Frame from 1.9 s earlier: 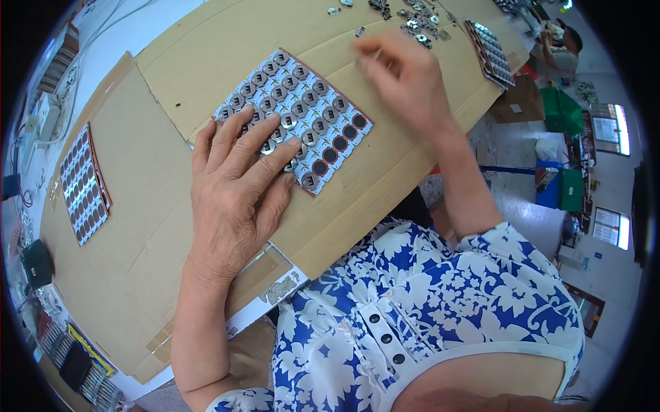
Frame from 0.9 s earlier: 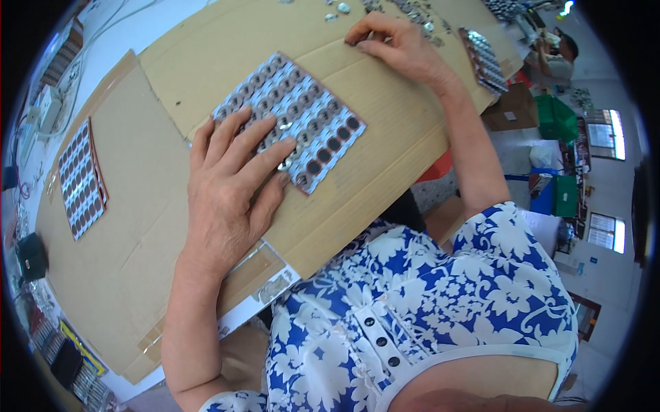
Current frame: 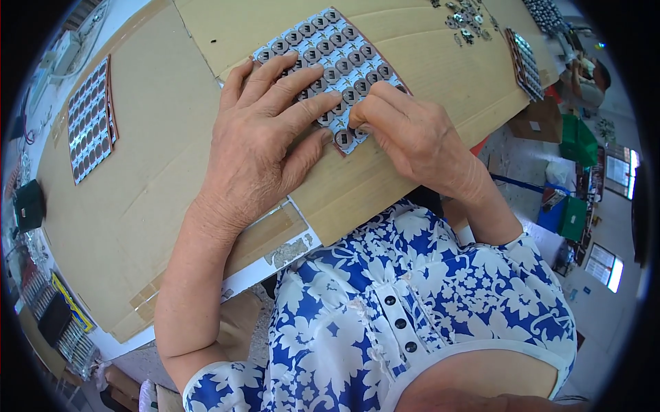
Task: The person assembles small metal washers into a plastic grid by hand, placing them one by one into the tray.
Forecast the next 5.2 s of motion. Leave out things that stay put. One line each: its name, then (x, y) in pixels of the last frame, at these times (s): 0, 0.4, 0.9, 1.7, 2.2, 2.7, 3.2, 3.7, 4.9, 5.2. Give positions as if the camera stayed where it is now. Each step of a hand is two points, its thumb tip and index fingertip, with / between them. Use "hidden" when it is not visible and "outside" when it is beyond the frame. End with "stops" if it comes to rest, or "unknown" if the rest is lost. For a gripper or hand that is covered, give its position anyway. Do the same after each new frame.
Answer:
left hand: (311, 133)/(334, 95) (312, 137)/(332, 95) (290, 53)/outside outside outside outside (338, 155)/(312, 82) (350, 150)/(326, 72) (331, 139)/(333, 75) (332, 134)/(337, 76)
right hand: (366, 127)/(360, 118) (364, 134)/(360, 125) outside (422, 12)/(426, 6) (431, 8)/(434, 6) (373, 26)/(382, 1) (407, 27)/(415, 20) (413, 46)/(414, 34) (404, 65)/(405, 57) (380, 65)/(380, 54)

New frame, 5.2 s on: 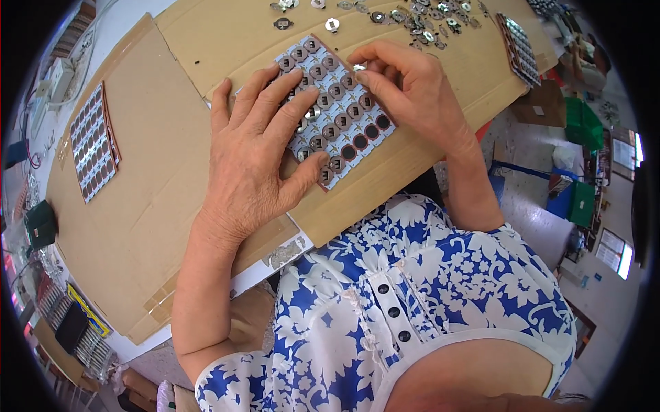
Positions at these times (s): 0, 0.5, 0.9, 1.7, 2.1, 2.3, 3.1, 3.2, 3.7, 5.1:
small metal washer: (360, 68) (354, 148) (353, 151) (347, 144) stops
small metal washer: (332, 25) (332, 25) (332, 25) (334, 22) (375, 101) (376, 135) (360, 132) (357, 131) (355, 137) (360, 131)
left hand: (315, 155)/(311, 94) (329, 165)/(312, 88) (333, 176)/(315, 89) (330, 169)/(312, 88) (323, 169)/(310, 89) (323, 167)/(310, 88) (327, 165)/(314, 83) (325, 164)/(312, 83) (326, 167)/(312, 92) (331, 165)/(321, 85)
right hand: (361, 77)/(361, 65) (361, 148)/(360, 140) (360, 155)/(360, 147) (347, 23)/(342, 10) (387, 99)/(376, 89) (380, 135)/(365, 124) (365, 139)/(354, 123) (368, 139)/(361, 120) (366, 145)/(366, 138) (294, 20)/(292, 10)

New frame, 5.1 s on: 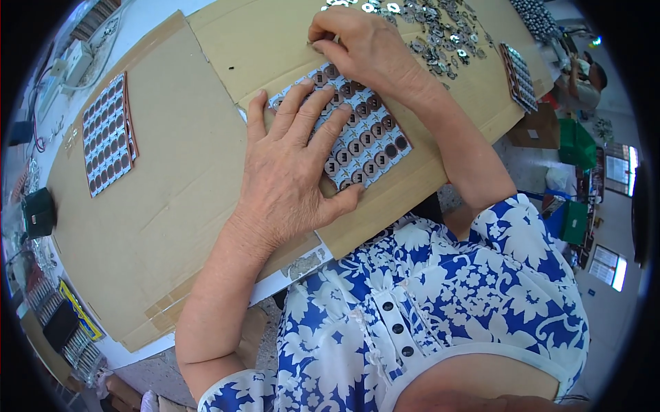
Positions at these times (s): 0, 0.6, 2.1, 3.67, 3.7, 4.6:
small metal washer: (313, 45) (413, 120) (389, 150) (395, 145) stops
small metal washer: hidden hidden hidden (427, 133) (427, 133) (394, 139)
left hand: (348, 187)/(344, 110) (341, 187)/(337, 112) (339, 186)/(350, 124) (333, 185)/(341, 122) (333, 186)/(341, 122) (346, 188)/(375, 155)
right hand: (321, 44)/(320, 35) (416, 117)/(408, 108) (387, 156)/(386, 147) (442, 130)/(440, 121) (439, 133)/(437, 124) (397, 139)/(395, 130)

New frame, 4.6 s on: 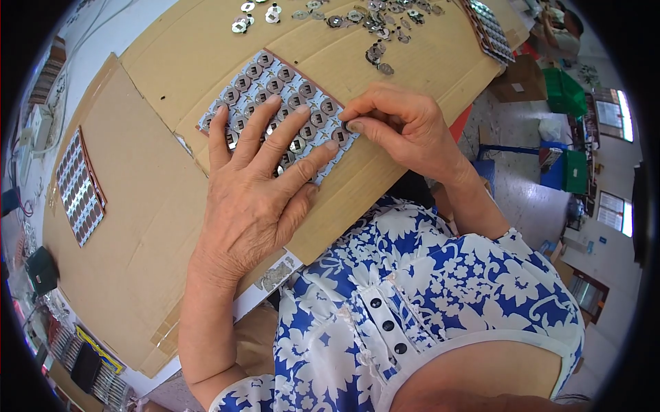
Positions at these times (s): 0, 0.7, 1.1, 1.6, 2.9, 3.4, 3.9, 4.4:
grid tray filled with washers: (280, 122) (280, 122) (280, 122) (254, 117) (466, 19) (488, 22) stops
empty grid tray: (80, 186) (80, 186) (80, 186) (79, 164) (257, 147) (286, 153) (314, 158) (330, 155)
small metal washer: (385, 69) (385, 69) (385, 69) (385, 69) (385, 69) (354, 76) (270, 129) (249, 149)
left hand: (306, 188)/(329, 147) (298, 187)/(329, 149) (281, 167)/(289, 121) (100, 168)/(68, 169) (308, 190)/(216, 153) (293, 239)/(276, 168) (344, 242)/(330, 176) (369, 246)/(358, 184)
right hand: (353, 123)/(348, 115) (351, 133)/(348, 123) (341, 135)/(347, 90) (294, 160)/(284, 60) (456, 39)/(480, 19) (354, 87)/(361, 78) (305, 134)/(293, 134) (287, 146)/(282, 144)

